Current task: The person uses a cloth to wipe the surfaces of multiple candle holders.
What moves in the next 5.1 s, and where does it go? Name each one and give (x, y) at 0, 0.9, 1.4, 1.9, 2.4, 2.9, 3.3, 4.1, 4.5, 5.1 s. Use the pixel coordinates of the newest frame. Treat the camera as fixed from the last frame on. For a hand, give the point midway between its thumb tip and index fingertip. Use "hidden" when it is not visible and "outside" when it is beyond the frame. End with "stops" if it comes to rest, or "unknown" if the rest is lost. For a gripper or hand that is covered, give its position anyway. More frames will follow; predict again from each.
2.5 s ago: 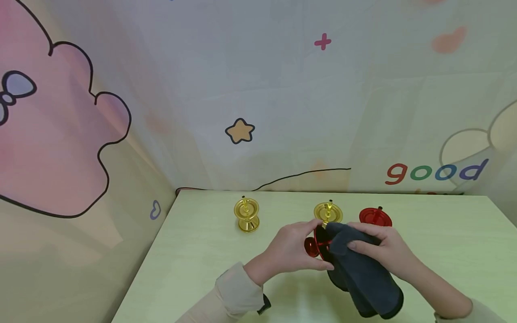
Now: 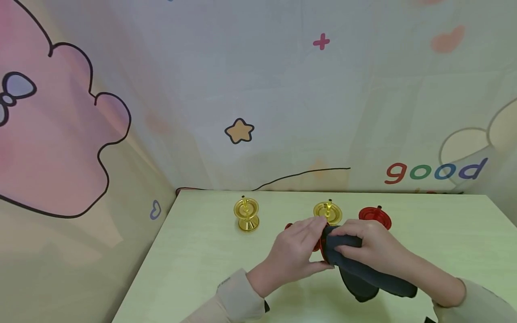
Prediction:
dark gray cloth: (364, 265) (357, 262) (361, 265) (361, 268) (363, 265) (369, 259) (359, 263) (362, 269) (358, 276) (351, 274)
red candle holder: (316, 243) (317, 248) (313, 252) (314, 253) (311, 250) (313, 241) (311, 241) (310, 253) (312, 255) (312, 239)
left hand: (329, 239) (329, 242) (328, 243) (326, 246) (323, 242) (321, 232) (320, 230) (325, 243) (320, 235) (323, 234)
right hand: (329, 239) (330, 240) (329, 246) (328, 247) (332, 235) (341, 217) (332, 228) (333, 235) (334, 236) (335, 232)

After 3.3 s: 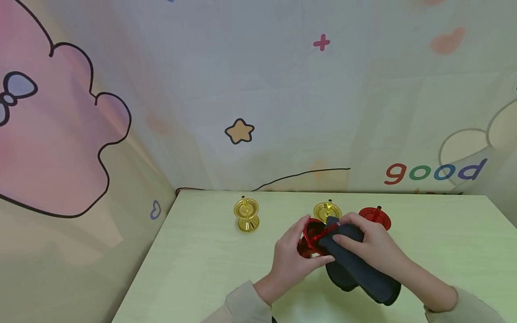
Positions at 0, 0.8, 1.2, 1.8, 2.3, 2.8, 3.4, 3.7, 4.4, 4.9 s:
dark gray cloth: (359, 263) (362, 269) (358, 276) (351, 274) (353, 275) (364, 275) stops
red candle holder: (311, 241) (310, 253) (312, 255) (312, 239) (312, 242) (311, 255) (316, 245) (312, 250) (315, 244) (311, 250)
left hand: (320, 230) (325, 243) (320, 235) (323, 234) (324, 239) (327, 247) (325, 236) (327, 243) (322, 234) (327, 244)

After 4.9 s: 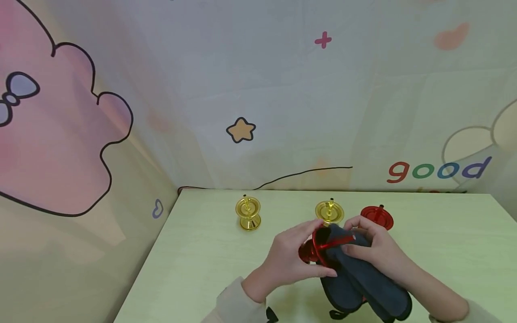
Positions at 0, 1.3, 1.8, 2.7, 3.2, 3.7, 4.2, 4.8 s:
dark gray cloth: (363, 275) (359, 264) (345, 246) (340, 268) (351, 273) (351, 272) (357, 273) (357, 270)
red candle holder: (313, 249) (313, 254) (307, 233) (312, 233) (318, 244) (319, 241) (322, 248) (322, 241)
left hand: (329, 243) (320, 236) (303, 214) (311, 217) (313, 222) stops
right hand: (339, 234) (342, 226) (348, 223) (326, 238) (333, 240) (336, 239) stops

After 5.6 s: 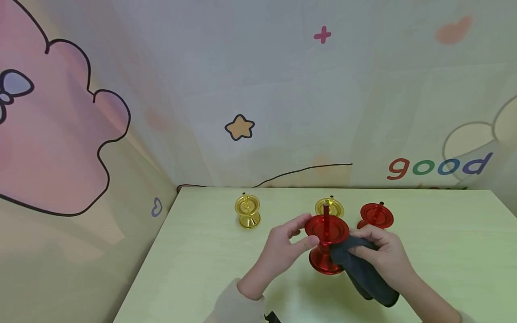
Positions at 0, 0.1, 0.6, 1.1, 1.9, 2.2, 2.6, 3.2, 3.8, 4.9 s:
dark gray cloth: (364, 270) (362, 269) (364, 273) (364, 270) (364, 271) (364, 264) (374, 262) (382, 265) (384, 266) (396, 262)
red candle holder: (326, 241) (325, 240) (324, 250) (325, 241) (323, 251) (316, 239) (298, 223) (288, 210) stops
left hand: (315, 221) (315, 220) (318, 225) (316, 222) (319, 228) (309, 221) (294, 211) (288, 203) (286, 204) (324, 206)
right hand: (344, 235) (342, 234) (344, 240) (342, 235) (343, 238) (348, 235) (364, 233) (370, 235) (373, 237) (387, 233)

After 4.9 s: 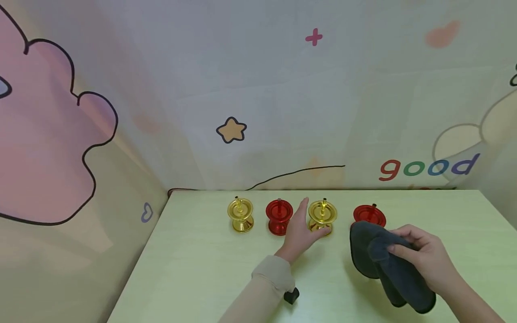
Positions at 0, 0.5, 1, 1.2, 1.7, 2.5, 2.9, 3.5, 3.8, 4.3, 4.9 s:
dark gray cloth: (389, 265) (395, 265) (396, 266) (397, 266) (392, 255) (370, 252) (373, 265) (373, 265) (378, 258) (371, 251) (373, 248)
gold candle holder: (322, 216) (324, 216) (325, 217) (328, 221) (329, 237) (335, 241) (335, 246) (327, 243) (324, 243) (329, 245) (323, 244)
left hand: (317, 208) (322, 206) (323, 208) (326, 213) (330, 228) (340, 233) (340, 236) (337, 234) (332, 235) stops
right hand: (380, 235) (385, 235) (387, 236) (387, 235) (383, 226) (354, 222) (351, 227) (357, 229) (365, 226) (347, 232) (332, 240)

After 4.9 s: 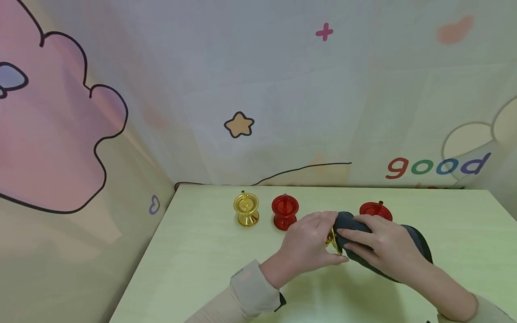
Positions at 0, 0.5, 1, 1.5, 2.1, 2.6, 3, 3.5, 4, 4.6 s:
dark gray cloth: (380, 245) (377, 265) (381, 256) (377, 256) (376, 253) (379, 253) (374, 255) (370, 253) (373, 250) (358, 260)
gold candle holder: (331, 239) (331, 246) (328, 244) (332, 243) (326, 244) (328, 244) (321, 254) (322, 245) (324, 244) (316, 236)
left hand: (339, 231) (345, 237) (340, 238) (342, 233) (338, 241) (337, 239) (334, 251) (329, 238) (334, 238) (325, 226)
right hand: (339, 236) (341, 236) (342, 244) (340, 232) (337, 242) (339, 242) (335, 253) (342, 230) (347, 210) (336, 223)

